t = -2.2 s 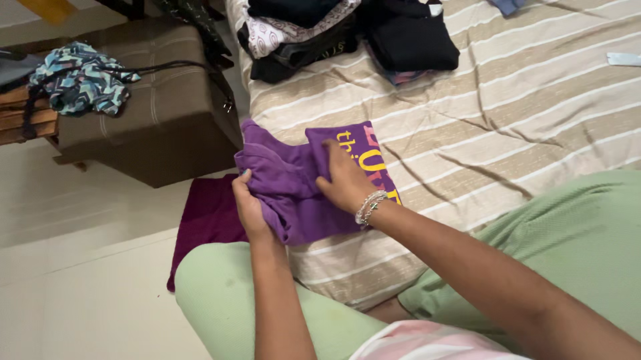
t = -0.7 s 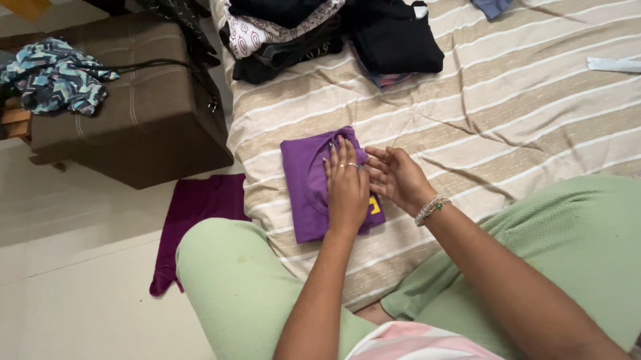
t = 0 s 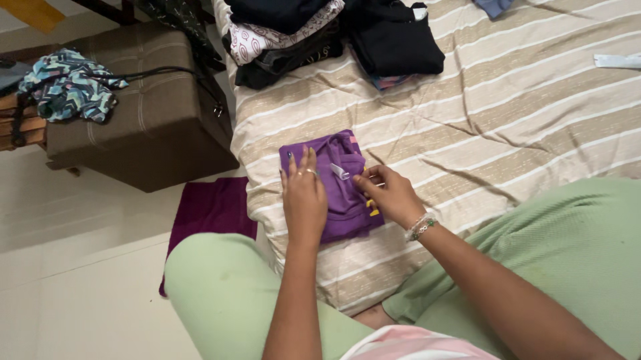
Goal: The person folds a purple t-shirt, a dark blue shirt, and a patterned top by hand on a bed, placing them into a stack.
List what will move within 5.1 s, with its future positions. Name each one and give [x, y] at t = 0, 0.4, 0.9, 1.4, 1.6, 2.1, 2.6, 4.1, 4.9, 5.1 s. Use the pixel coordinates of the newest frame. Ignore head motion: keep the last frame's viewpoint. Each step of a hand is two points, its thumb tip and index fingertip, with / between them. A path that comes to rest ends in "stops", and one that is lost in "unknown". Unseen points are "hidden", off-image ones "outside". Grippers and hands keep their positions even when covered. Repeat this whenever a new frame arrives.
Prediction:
purple t-shirt: [330, 186] [331, 185] [331, 188] [327, 190] [327, 188] [327, 187] [332, 185] [331, 182] [329, 184] [343, 176]
left hand: [316, 176]/[311, 148] [338, 184]/[331, 157] [341, 141]/[320, 147] [331, 138]/[334, 130] [325, 166]/[325, 148] [328, 172]/[312, 146] [299, 166]/[289, 152] [327, 184]/[306, 157] [318, 176]/[305, 152] [308, 164]/[299, 146]
right hand: [359, 182]/[366, 182] [355, 200]/[371, 202] [357, 215]/[380, 221] [361, 227]/[382, 223] [353, 196]/[372, 165] [347, 171]/[359, 163] [338, 161]/[341, 130] [365, 219]/[384, 201] [352, 176]/[345, 178] [366, 159]/[355, 158]

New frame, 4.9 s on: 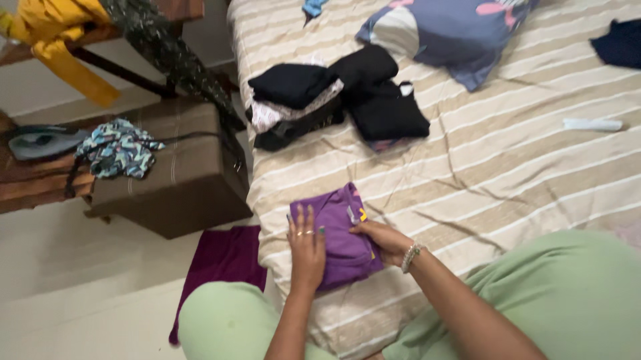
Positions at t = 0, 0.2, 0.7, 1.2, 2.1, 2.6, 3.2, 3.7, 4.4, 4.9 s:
purple t-shirt: [334, 236] [346, 228] [412, 154] [382, 123] [369, 119] stops
dark blue shirt: [619, 45] [619, 45] [619, 45] [619, 45] [619, 45] [619, 45] outside outside [465, 138] [439, 159]
left hand: [322, 230]/[310, 209] [313, 219]/[305, 203] [356, 198]/[332, 178] [357, 201]/[331, 180] [463, 190]/[444, 154] [504, 112]/[531, 90] [501, 114]/[526, 97] [477, 158]/[462, 160] [364, 191]/[385, 201] [324, 208]/[329, 202]
right hand: [351, 229]/[345, 231] [361, 215]/[353, 213] [431, 141]/[429, 141] [391, 138]/[395, 132] [519, 168]/[518, 163] [579, 103]/[587, 95] [591, 52]/[585, 52] [580, 3]/outside [381, 222]/[376, 218] [446, 184]/[438, 170]

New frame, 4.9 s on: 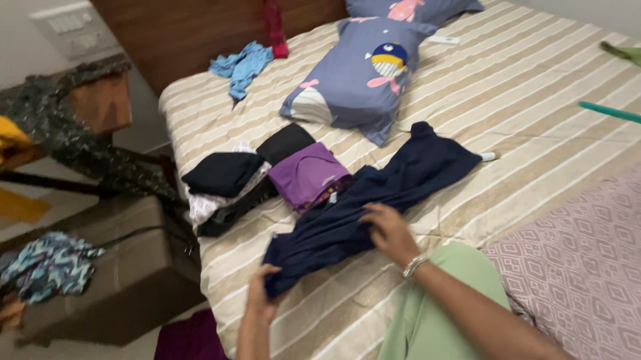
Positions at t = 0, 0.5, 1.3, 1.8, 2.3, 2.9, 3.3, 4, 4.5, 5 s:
dark blue shirt: [366, 208] [344, 235] [340, 267] [328, 270] [368, 258] [359, 303] [358, 299] [355, 300] [357, 286] [357, 301]
left hand: [274, 269]/[279, 262] [269, 290]/[233, 282] [310, 346]/[292, 327] [300, 346]/[282, 321] outside/[276, 335] [255, 342]/[250, 332] [288, 355]/[291, 313] [304, 343]/[297, 306] [243, 337]/[239, 309] [239, 322]/[242, 303]
right hand: [375, 229]/[366, 219] [386, 220]/[396, 217] [420, 193]/[406, 194] [380, 223]/[393, 209] [466, 164]/[480, 154] [420, 192]/[447, 166] [416, 209]/[400, 191] [407, 206]/[419, 189] [432, 157]/[441, 155] [411, 182]/[415, 181]

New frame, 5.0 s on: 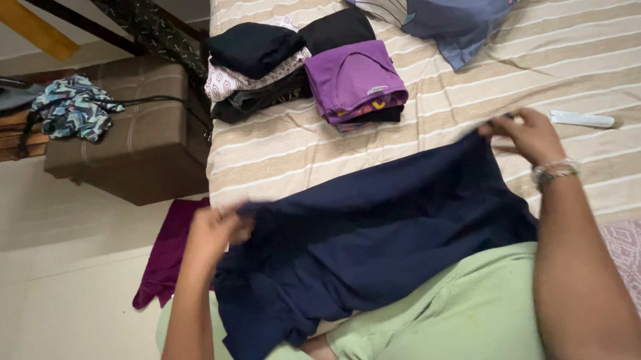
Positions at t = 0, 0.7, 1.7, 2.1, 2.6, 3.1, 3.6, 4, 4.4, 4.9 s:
dark blue shirt: [371, 240] [362, 205] [355, 204] [352, 205] [348, 207] [353, 199] [351, 200] [341, 205] [352, 198] [339, 200]
left hand: [238, 217]/[246, 200] [292, 265]/[271, 231] [258, 268]/[263, 262] [297, 286]/[274, 249] [281, 309]/[273, 262] [250, 248]/[249, 249] [224, 258]/[226, 238] [278, 293]/[266, 275] [251, 264]/[239, 253] [218, 251]/[226, 251]
right hand: [488, 124]/[492, 126] [364, 252]/[365, 239] [338, 290]/[354, 277] [327, 262]/[331, 260] [329, 227]/[316, 243] [340, 267]/[344, 245] [335, 255]/[348, 242] [454, 209]/[461, 197] [502, 221]/[531, 218] [526, 146]/[519, 146]

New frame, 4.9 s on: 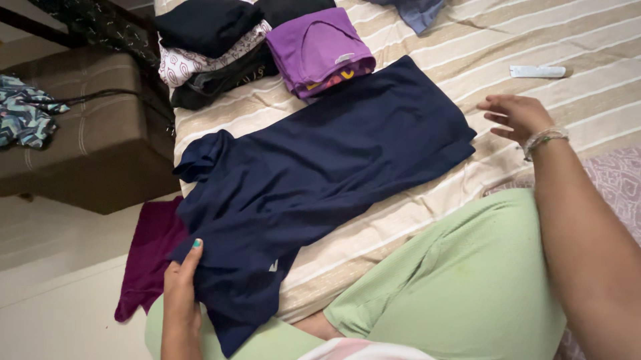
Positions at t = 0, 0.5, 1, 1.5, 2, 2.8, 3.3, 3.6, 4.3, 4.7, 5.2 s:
dark blue shirt: [320, 175] [317, 174] [314, 163] [233, 31] [310, 166] [317, 193] [314, 185] [321, 185] [323, 203] [328, 192] [319, 184]
left hand: [199, 243]/[208, 243] [236, 270]/[219, 257] [160, 195]/[165, 182] outside [144, 281]/[146, 266] [211, 263]/[212, 265] [170, 275]/[170, 259] [178, 273]/[190, 258] outside [273, 306]/[282, 271] [225, 299]/[227, 283]
right hand: [495, 101]/[489, 102] [447, 145]/[463, 138] [496, 44]/[497, 45] outside [506, 100]/[501, 102] [443, 174]/[436, 159] [409, 222]/[408, 199] [385, 248]/[382, 234] [390, 272]/[371, 259] [303, 325]/[283, 290] [305, 281]/[295, 261]

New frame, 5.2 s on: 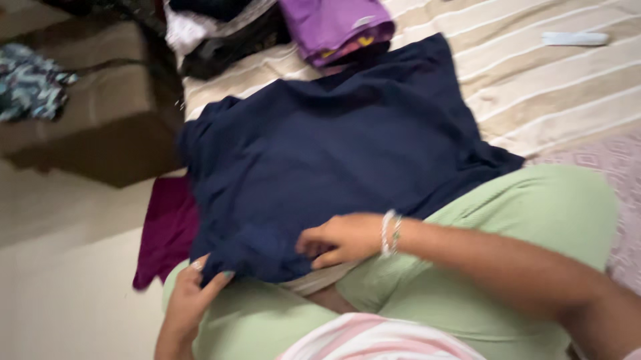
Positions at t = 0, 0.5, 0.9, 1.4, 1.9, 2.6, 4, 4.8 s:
dark blue shirt: [330, 160] [331, 167] [325, 165] [330, 165] [335, 152] [338, 166] [330, 144] [335, 168]
left hand: [234, 275]/[237, 259] [222, 277]/[218, 257] [228, 278]/[224, 260] [224, 276]/[222, 257] [204, 253]/[194, 233] [203, 307]/[213, 274] [191, 223]/[198, 213] [223, 297]/[220, 300]
right hand: [315, 259]/[305, 240] [467, 133]/[478, 131] [486, 114]/[503, 114] [532, 159]/[542, 141] [397, 234]/[402, 208] [514, 153]/[505, 153] [492, 115]/[486, 101] [512, 154]/[518, 144]

